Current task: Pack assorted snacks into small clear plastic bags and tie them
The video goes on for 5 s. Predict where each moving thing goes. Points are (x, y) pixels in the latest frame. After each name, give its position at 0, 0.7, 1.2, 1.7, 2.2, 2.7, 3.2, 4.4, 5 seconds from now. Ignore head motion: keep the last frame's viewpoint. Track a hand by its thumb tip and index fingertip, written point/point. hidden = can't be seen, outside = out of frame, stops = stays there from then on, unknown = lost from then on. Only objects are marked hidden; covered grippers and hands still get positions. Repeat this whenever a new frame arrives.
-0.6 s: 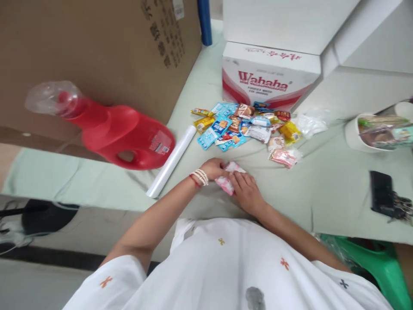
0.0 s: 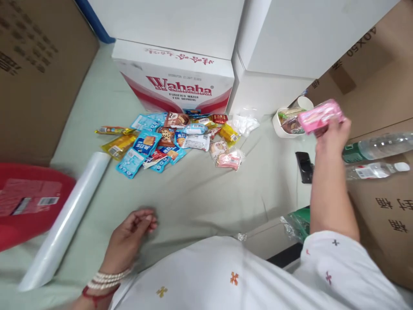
pink snack pack in clear wrap: (320, 116) (294, 109) (298, 119) stops
white bowl of wrapped snacks: (290, 123) (290, 123) (290, 125) (300, 123) (293, 126) stops
clear plastic wrap sheet: hidden hidden hidden hidden hidden (249, 124) (195, 191) (187, 195) (191, 177)
left hand: (157, 213)/(154, 212) (159, 218)/(159, 215) (159, 218)/(160, 216) (160, 218)/(160, 215) (159, 219)/(157, 213) (145, 231)/(150, 228) (188, 196)/(187, 200) (168, 199)/(166, 201) (184, 182)/(184, 190)
right hand: (330, 119)/(332, 116) (306, 107)/(316, 111) (290, 136)/(288, 132) (311, 142)/(308, 138) unknown

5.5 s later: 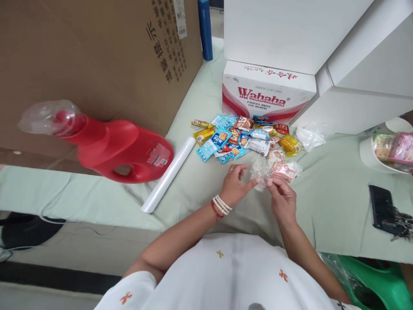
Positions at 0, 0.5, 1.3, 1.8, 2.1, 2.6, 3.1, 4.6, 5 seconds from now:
clear plastic wrap sheet: (259, 172) (260, 170) (247, 178) (247, 172) (250, 191) (243, 190) (253, 199) (246, 200) (247, 187)
left hand: (257, 178)/(250, 174) (235, 170)/(230, 174) (222, 171)/(217, 174) (244, 174)/(241, 174) (232, 172)/(226, 179) (210, 184)/(206, 184) (229, 199)/(232, 180) (211, 226)/(226, 215) (219, 185)/(215, 178)
right hand: (268, 183)/(267, 182) (288, 177)/(288, 178) (274, 175)/(277, 177) (261, 179)/(265, 178) (277, 172)/(281, 176) (279, 171)/(280, 169) (273, 224)/(264, 214) (265, 222)/(261, 223) (259, 180)/(262, 180)

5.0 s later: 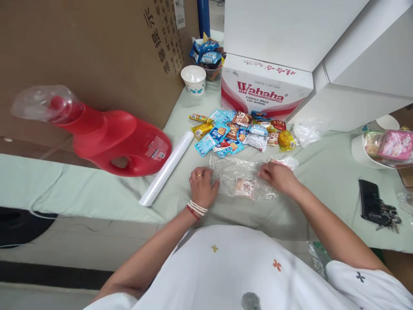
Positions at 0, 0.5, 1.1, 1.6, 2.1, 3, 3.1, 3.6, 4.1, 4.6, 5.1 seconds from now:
clear plastic wrap sheet: (245, 181) (230, 182) (252, 187) (238, 181) (290, 171) (322, 146) stops
small beige snack packet: (245, 187) (234, 184) (252, 187) (239, 181) (290, 171) (322, 146) stops
clear plastic wrap sheet: hidden hidden hidden hidden hidden (310, 151) (315, 153) (258, 170) (246, 174) (249, 186) (264, 176)
left hand: (217, 179)/(213, 172) (219, 178)/(213, 165) (243, 186)/(246, 186) (236, 184)/(235, 180) (250, 189)/(247, 181) (239, 183)/(235, 184) (243, 180)/(240, 181) (252, 166)/(252, 169) (236, 179)/(232, 180) (234, 181)/(232, 180) (261, 179)/(259, 173)
right hand: (257, 174)/(259, 174) (243, 186)/(233, 185) (257, 189)/(253, 182) (241, 184)/(236, 185) (294, 174)/(296, 167) (308, 160)/(308, 163) (318, 162)/(317, 166) (260, 190)/(263, 194) (283, 186)/(284, 189) (270, 165)/(274, 169) (271, 164)/(272, 169)

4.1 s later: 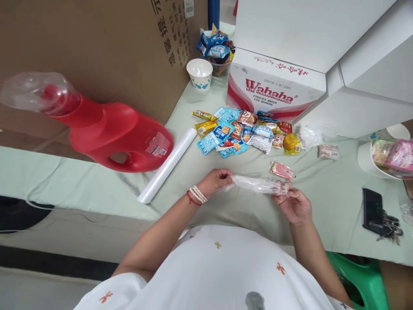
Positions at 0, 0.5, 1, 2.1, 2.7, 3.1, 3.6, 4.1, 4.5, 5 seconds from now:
clear plastic wrap sheet: (257, 184) (258, 197) (278, 190) (236, 195) (257, 202) (243, 204) stops
small pink-striped snack packet: (282, 171) (282, 171) (282, 171) (282, 171) (282, 171) (302, 172) (241, 188) (241, 188) (241, 188) hidden
red and cream snack packet: (278, 141) (278, 141) (278, 141) (278, 141) (278, 141) (278, 141) (279, 139) (256, 173) (233, 205) (238, 187)
left hand: (239, 182)/(235, 182) (237, 185)/(235, 183) (265, 184)/(263, 177) (203, 165)/(200, 162) (229, 205)/(232, 178) unknown
right hand: (287, 192)/(288, 196) (277, 170)/(279, 175) (278, 170)/(278, 175) (263, 170)/(264, 173) (282, 178)/(284, 167) (298, 178)/(299, 171) (274, 153)/(269, 143) (269, 178)/(261, 182) (245, 195)/(234, 196) (248, 192)/(236, 181)

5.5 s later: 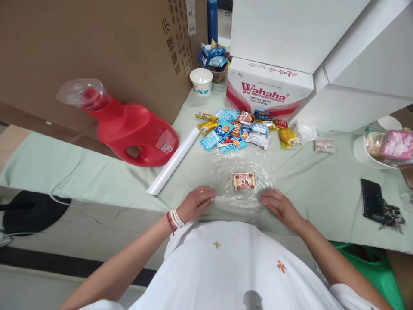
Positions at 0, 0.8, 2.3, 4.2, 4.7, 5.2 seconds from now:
clear plastic wrap sheet: (243, 183) (243, 172) (247, 171) (312, 153) stops
small pink-striped snack packet: hidden hidden (246, 172) (312, 153) stops
red and cream snack packet: (243, 181) (244, 179) (245, 173) (312, 153) stops
white paper cup with blue pattern: (201, 81) (201, 81) (201, 81) (201, 81) (200, 80) (227, 128)
left hand: (212, 199)/(215, 200) (237, 184)/(242, 179) (243, 176)/(237, 170) (218, 187)/(215, 188) (210, 96)/(208, 87) (220, 142)/(227, 141)
right hand: (266, 203)/(259, 203) (241, 161)/(237, 162) (254, 177)/(250, 177) unknown

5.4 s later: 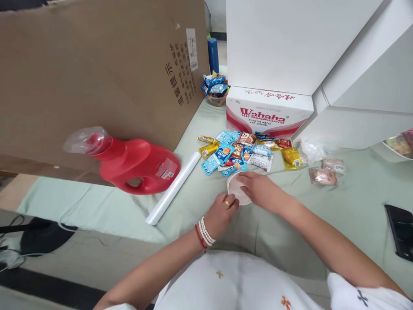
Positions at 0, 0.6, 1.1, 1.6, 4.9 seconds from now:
white paper cup with blue pattern: (240, 187) (243, 187) (259, 197) (265, 206) hidden
crumpled clear plastic wad: (239, 186) (274, 188) (297, 145) stops
crumpled clear plastic wad: hidden hidden (258, 194) (314, 158) (317, 149)
clear plastic tub of snacks: (216, 89) (216, 89) (216, 89) (216, 89) (261, 146)
left hand: (231, 207)/(242, 204) (234, 203)/(240, 192) (243, 211)/(253, 211) (253, 216)/(255, 219) (238, 143)/(234, 149)
right hand: (243, 189)/(232, 185) (273, 187)/(272, 178) (301, 167)/(298, 159) (317, 163)/(310, 157) (348, 235)/(345, 231)

